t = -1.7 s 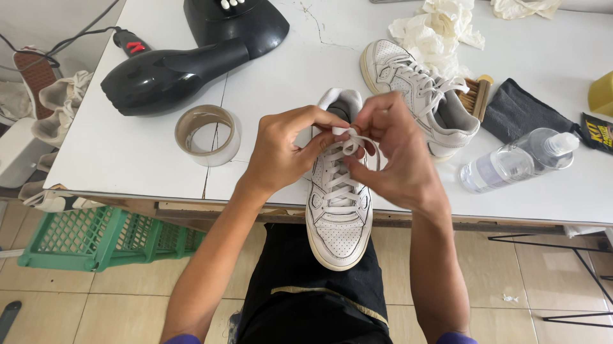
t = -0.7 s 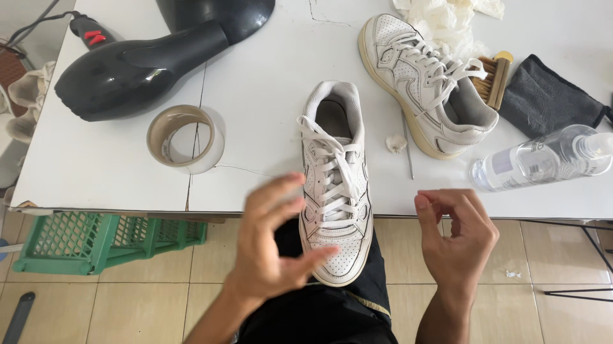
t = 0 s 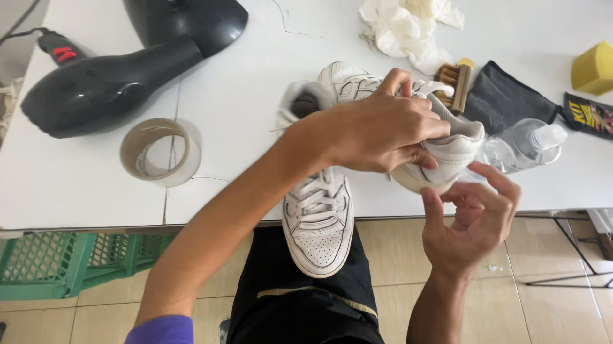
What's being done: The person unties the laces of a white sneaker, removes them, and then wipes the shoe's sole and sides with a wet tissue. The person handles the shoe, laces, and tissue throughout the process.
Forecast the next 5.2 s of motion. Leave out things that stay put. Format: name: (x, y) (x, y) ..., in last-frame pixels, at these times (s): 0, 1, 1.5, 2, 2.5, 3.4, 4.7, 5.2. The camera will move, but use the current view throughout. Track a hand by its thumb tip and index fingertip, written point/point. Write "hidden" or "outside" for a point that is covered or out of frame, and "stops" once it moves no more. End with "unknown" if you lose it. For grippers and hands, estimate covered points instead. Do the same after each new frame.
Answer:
white sneaker: (316, 196) (316, 196) (316, 196) (316, 196) (316, 196) (323, 193) (309, 178) (306, 184)
white sneaker: (436, 139) (446, 155) (443, 156) (428, 156) (391, 142) (434, 138) (420, 117) (420, 117)
left hand: (415, 163)/(423, 157) (445, 186)/(425, 175) (441, 190)/(420, 175) (424, 196)/(398, 184) (396, 225)/(367, 199) (346, 157)/(311, 152) (293, 182)/(281, 103) (288, 185)/(275, 116)
right hand: (429, 190)/(462, 188) (446, 208)/(446, 203) (444, 207)/(445, 205) (468, 203)/(474, 176) (406, 219)/(412, 176) (472, 194)/(462, 147) (334, 237)/(349, 186) (397, 175)/(402, 158)

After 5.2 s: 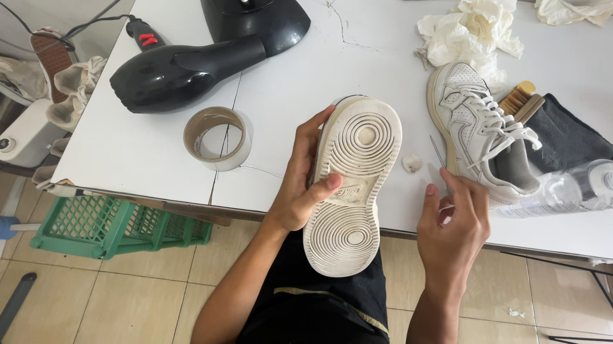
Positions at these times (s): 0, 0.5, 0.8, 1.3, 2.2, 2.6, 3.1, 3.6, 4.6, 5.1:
white sneaker: (351, 186) (348, 185) (348, 179) (349, 177) (349, 183) (422, 160) (372, 144) stops
small white tissue wad: (412, 163) (412, 163) (412, 163) (406, 181) (415, 196) (448, 198) (486, 218) (485, 226) (574, 230) outside
clear plastic bottle: (565, 191) (565, 191) (565, 191) (565, 191) (565, 191) (565, 191) (565, 191) (565, 191) (596, 177) outside
left hand: (338, 183)/(332, 118) (331, 167)/(313, 110) (328, 158)/(310, 110) (328, 160)/(310, 112) (327, 175)/(313, 114) (395, 227)/(415, 116) (433, 217)/(479, 166) (497, 238)/(492, 227) (601, 229)/(603, 225) outside
right hand: (437, 193)/(444, 177) (435, 192)/(445, 172) (430, 187)/(430, 160) (408, 193)/(413, 190) (415, 198)/(421, 195) (444, 213)/(461, 204) (497, 234)/(504, 230) outside outside outside

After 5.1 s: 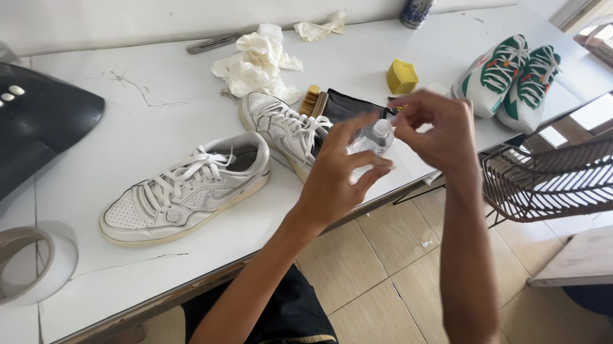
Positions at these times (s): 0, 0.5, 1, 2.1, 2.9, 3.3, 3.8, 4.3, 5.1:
white sneaker: (188, 189) (188, 189) (188, 189) (188, 189) (188, 189) (188, 189) (188, 189) (188, 189) (184, 206)
small white tissue wad: (391, 166) (286, 221) (269, 237) (270, 262) (277, 280) (276, 272) (282, 277) (280, 262) (305, 200)
clear plastic bottle: (372, 143) (387, 160) (313, 229) (309, 252) (389, 160) (384, 162) stops
left hand: (391, 171)/(384, 166) (283, 224)/(287, 219) (267, 249)/(269, 237) (281, 278)/(277, 259) (277, 287)/(274, 270) (277, 281)/(272, 276) (283, 286)/(278, 271) (270, 272)/(259, 258) (47, 190)/(81, 187)
right hand: (397, 126)/(394, 113) (365, 175)/(406, 137) (311, 234)/(282, 232) (300, 256)/(286, 261) (372, 158)/(418, 142) (369, 158)/(407, 143) (362, 159)/(401, 144) (279, 276)/(280, 261) (309, 211)/(299, 203)

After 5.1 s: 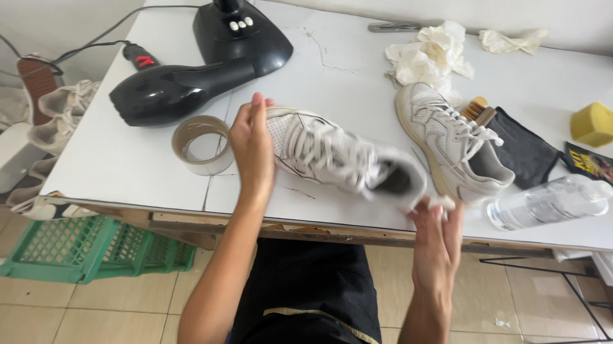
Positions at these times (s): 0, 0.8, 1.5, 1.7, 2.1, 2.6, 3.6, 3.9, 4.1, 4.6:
white sneaker: (337, 158) (350, 182) (340, 192) (339, 192) (338, 192) (344, 190) (340, 185) (361, 189) (377, 188) (413, 170)
small white tissue wad: (442, 204) (408, 123) (360, 227) (339, 269) (353, 209) (373, 213) (362, 212) (393, 252) (411, 257) (487, 188)
left hand: (267, 100)/(276, 109) (383, 69)/(391, 104) (389, 82)/(388, 118) (388, 83)/(385, 118) (388, 84)/(384, 119) (390, 88)/(386, 119) (347, 285)/(321, 250) (375, 274)/(347, 235) (399, 265)/(374, 206) (431, 231)/(382, 209)
right hand: (441, 215)/(432, 203) (412, 134)/(411, 128) (364, 240)/(360, 242) (355, 283)/(349, 280) (363, 219)/(361, 216) (378, 226)/(379, 228) (371, 222)/(365, 222) (400, 268)/(401, 262) (420, 273)/(422, 270) (490, 215)/(486, 205)

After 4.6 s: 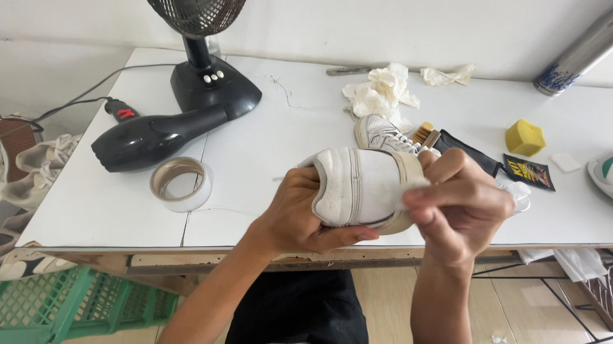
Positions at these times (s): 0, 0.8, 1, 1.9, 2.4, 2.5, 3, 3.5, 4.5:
white sneaker: (362, 187) (342, 149) (331, 146) (324, 188) (322, 202) (323, 202) (314, 202) (330, 207) (319, 159)
small white tissue wad: (410, 194) (350, 193) (345, 210) (345, 182) (314, 284) (348, 286) (339, 208) (350, 235) hidden
left hand: (375, 236)/(337, 223) (343, 157)/(312, 179) (326, 138)/(314, 158) (344, 136)/(317, 144) (345, 157)/(316, 162) (342, 156)/(314, 162) (316, 161)/(282, 160) (340, 229)/(345, 177) (336, 138)/(333, 126)
right hand: (414, 215)/(413, 208) (359, 206)/(360, 202) (361, 224)/(362, 221) (358, 189)/(360, 195) (325, 295)/(326, 298) (343, 286)/(347, 290) (341, 218)/(339, 218) (351, 249)/(350, 244) (336, 221)/(338, 221)

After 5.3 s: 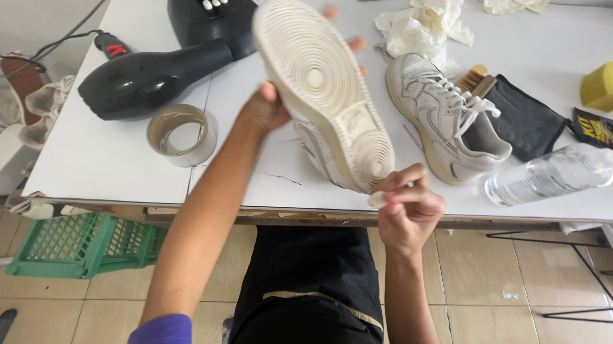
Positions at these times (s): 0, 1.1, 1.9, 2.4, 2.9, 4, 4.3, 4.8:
white sneaker: (326, 100) (312, 116) (302, 110) (303, 112) (308, 113) (296, 130) (291, 148) (295, 160)
small white tissue wad: (376, 199) (385, 185) (374, 170) (367, 159) (336, 160) (382, 134) (356, 174) (370, 141)
left hand: (289, 96)/(328, 52) (272, 128)/(306, 55) (263, 121)/(314, 38) (266, 128)/(319, 45) (280, 137)/(325, 90) (263, 169)/(310, 73) (263, 195)/(306, 93) (285, 220)/(309, 113)
right hand: (396, 205)/(389, 205) (386, 195)/(388, 197) (359, 182)/(366, 182) (366, 166)/(371, 166) (326, 173)/(327, 170) (368, 152)/(374, 157) (353, 175)/(360, 184) (370, 160)/(371, 171)

